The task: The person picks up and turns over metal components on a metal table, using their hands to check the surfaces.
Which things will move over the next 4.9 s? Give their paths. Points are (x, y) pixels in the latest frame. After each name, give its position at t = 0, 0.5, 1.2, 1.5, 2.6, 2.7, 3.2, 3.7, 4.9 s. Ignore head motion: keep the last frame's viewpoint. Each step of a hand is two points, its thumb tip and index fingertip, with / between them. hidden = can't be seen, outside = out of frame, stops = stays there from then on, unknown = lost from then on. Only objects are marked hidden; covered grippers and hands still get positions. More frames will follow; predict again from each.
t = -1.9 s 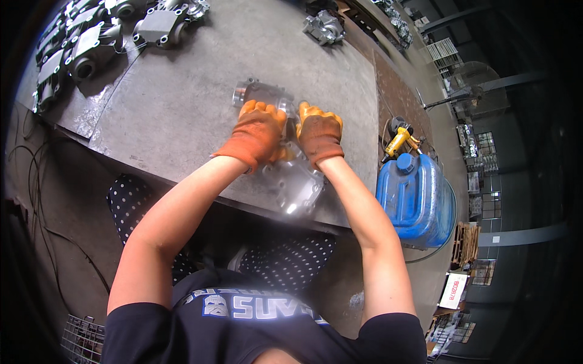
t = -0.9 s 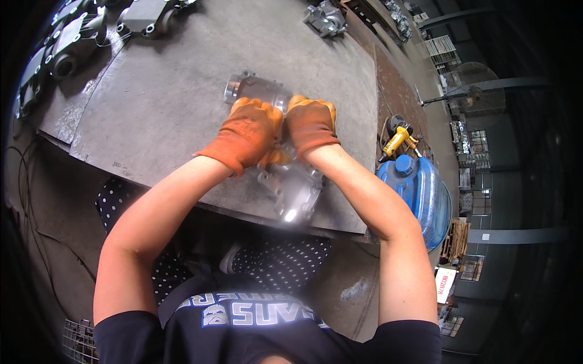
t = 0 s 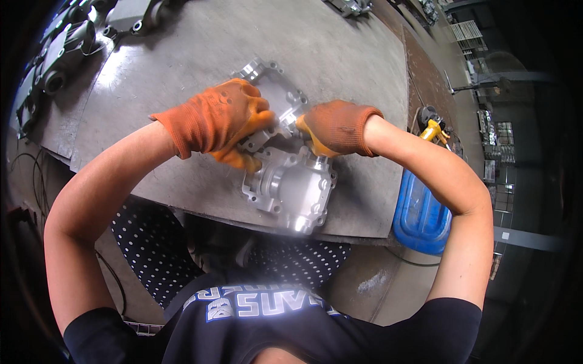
silver cast housing half: (271, 98) (273, 96) (245, 121) (245, 121) (194, 103) (170, 85) (76, 77) (70, 64) (70, 64)
silver cast housing half: (291, 189) (291, 189) (291, 189) (326, 172) (180, 94) (160, 75) (68, 66) (59, 52) (59, 52)
silver cast housing half: (352, 4) (352, 4) (352, 4) (352, 4) (352, 4) (352, 4) (352, 4) (352, 4) (333, 72)
silver cast housing half: (348, 10) (348, 10) (348, 10) (348, 10) (348, 10) (348, 10) (348, 10) (348, 10) (305, 108)
dark-handled deburring tool: (303, 130) (321, 126) (359, 183) (374, 203) (288, 115) (318, 119) (348, 139) (348, 131) hidden
left hand: (250, 164)/(272, 118) (257, 149)/(278, 111) (236, 184)/(235, 141) (321, 191)/(324, 183) (210, 137)/(219, 108) (186, 132)/(192, 97) (115, 97)/(121, 68) (127, 50)/(132, 25) (254, 60)/(262, 26)
right hand: (323, 142)/(315, 132) (323, 147)/(311, 130) (354, 193)/(357, 170) (368, 202)/(368, 191) (279, 124)/(279, 109) (307, 129)/(313, 113) (341, 148)/(349, 142) (339, 141)/(348, 135) (294, 133)/(295, 127)

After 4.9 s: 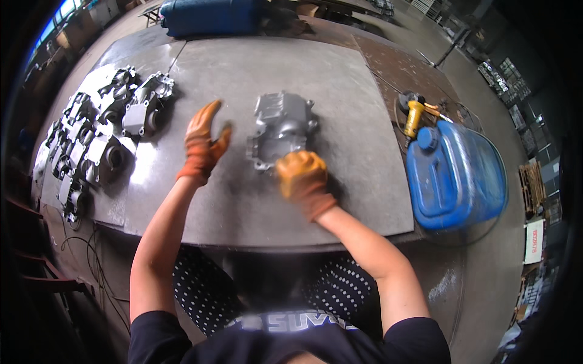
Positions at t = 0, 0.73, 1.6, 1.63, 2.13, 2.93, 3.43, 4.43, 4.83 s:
silver cast housing half: (284, 113) (246, 120) (233, 131) (232, 131) (177, 176) stops
silver cast housing half: (275, 148) (276, 197) (233, 190) (228, 189) (176, 163) (208, 211) (207, 210) (202, 213) (207, 217)
dark-handled deburring tool: hidden hidden hidden hidden (311, 158) (263, 181) (265, 175) hidden hidden
left hand: (231, 130)/(225, 105) (232, 114)/(236, 111) (225, 219)/(236, 205) (215, 214)/(227, 202) (244, 169)/(235, 149) (251, 229)/(233, 212) (253, 224)/(239, 217) (237, 240)/(227, 231) (214, 249)/(218, 236)
right hand: (282, 170)/(282, 166) (280, 214)/(281, 215) (265, 130)/(262, 116) (265, 129)/(262, 116) (293, 162)/(293, 159) (273, 193)/(272, 186) (276, 187)/(274, 178) (282, 219)/(279, 216) (277, 231)/(278, 229)

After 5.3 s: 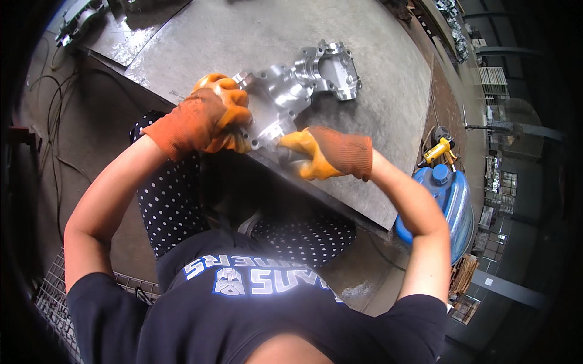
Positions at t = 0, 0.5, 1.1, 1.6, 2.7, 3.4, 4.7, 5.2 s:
silver cast housing half: (330, 71) (330, 71) (330, 71) (330, 66) (350, 114) (342, 111) (359, 107) (347, 93)
silver cast housing half: (269, 106) (340, 136) (331, 139) (289, 86) stops
dark-handled deburring tool: (288, 151) (370, 163) (363, 157) (358, 152) (366, 130) hidden (368, 159) (356, 120)
left hand: (234, 136)/(244, 125) (327, 179)/(341, 145) (312, 165)/(319, 148) (331, 97)/(335, 80) (347, 152)/(345, 132) (326, 156)/(334, 132) (356, 138)/(369, 110) (308, 121)/(332, 85)
right hand: (295, 161)/(284, 147) (368, 164)/(375, 157) (356, 172)/(360, 167) (353, 157)/(352, 148) (369, 142)/(374, 135) (366, 159)/(364, 154) (360, 153)/(352, 152) (353, 128)/(362, 113)

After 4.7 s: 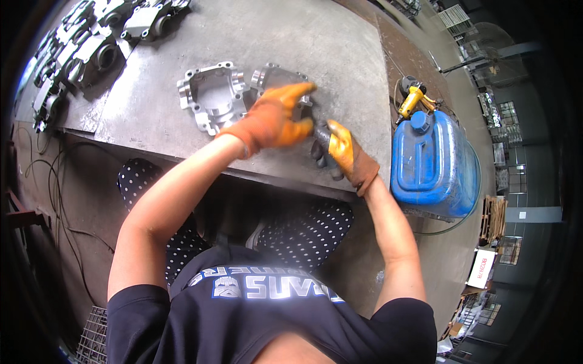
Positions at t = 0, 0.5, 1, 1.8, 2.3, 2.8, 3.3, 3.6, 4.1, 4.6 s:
silver cast housing half: (281, 89) (272, 82) (257, 84) (256, 84) (256, 85) (252, 80) (258, 82) (257, 82) (223, 82) (228, 109)
dark-handled deburring tool: (323, 136) (304, 103) (303, 97) hidden hidden hidden (285, 124) (284, 122) (284, 168) (310, 140)
left hand: (301, 120)/(304, 88) (253, 123)/(263, 80) (272, 130)/(267, 94) (280, 134)/(272, 100) (283, 138)/(276, 107) (253, 133)/(263, 98) (238, 128)/(256, 96) (239, 128)/(257, 96) (273, 107)/(259, 67) (239, 150)/(234, 129)
right hand: (311, 132)/(308, 135) (302, 112)/(308, 95) (306, 106)/(312, 99) (313, 97)/(315, 89) (314, 108)/(314, 102) (306, 119)/(304, 116) (298, 128)/(295, 123) (287, 130)/(282, 120) (279, 173)/(279, 161) (300, 148)/(309, 134)

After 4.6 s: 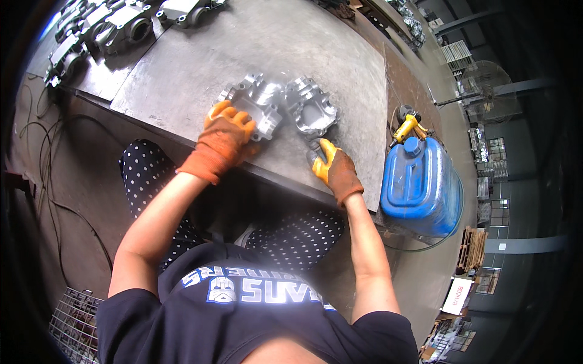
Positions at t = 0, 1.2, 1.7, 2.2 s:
silver cast housing half: (252, 107) (263, 119) stops
left hand: (252, 148)/(252, 128) (276, 160)/(267, 150) stops

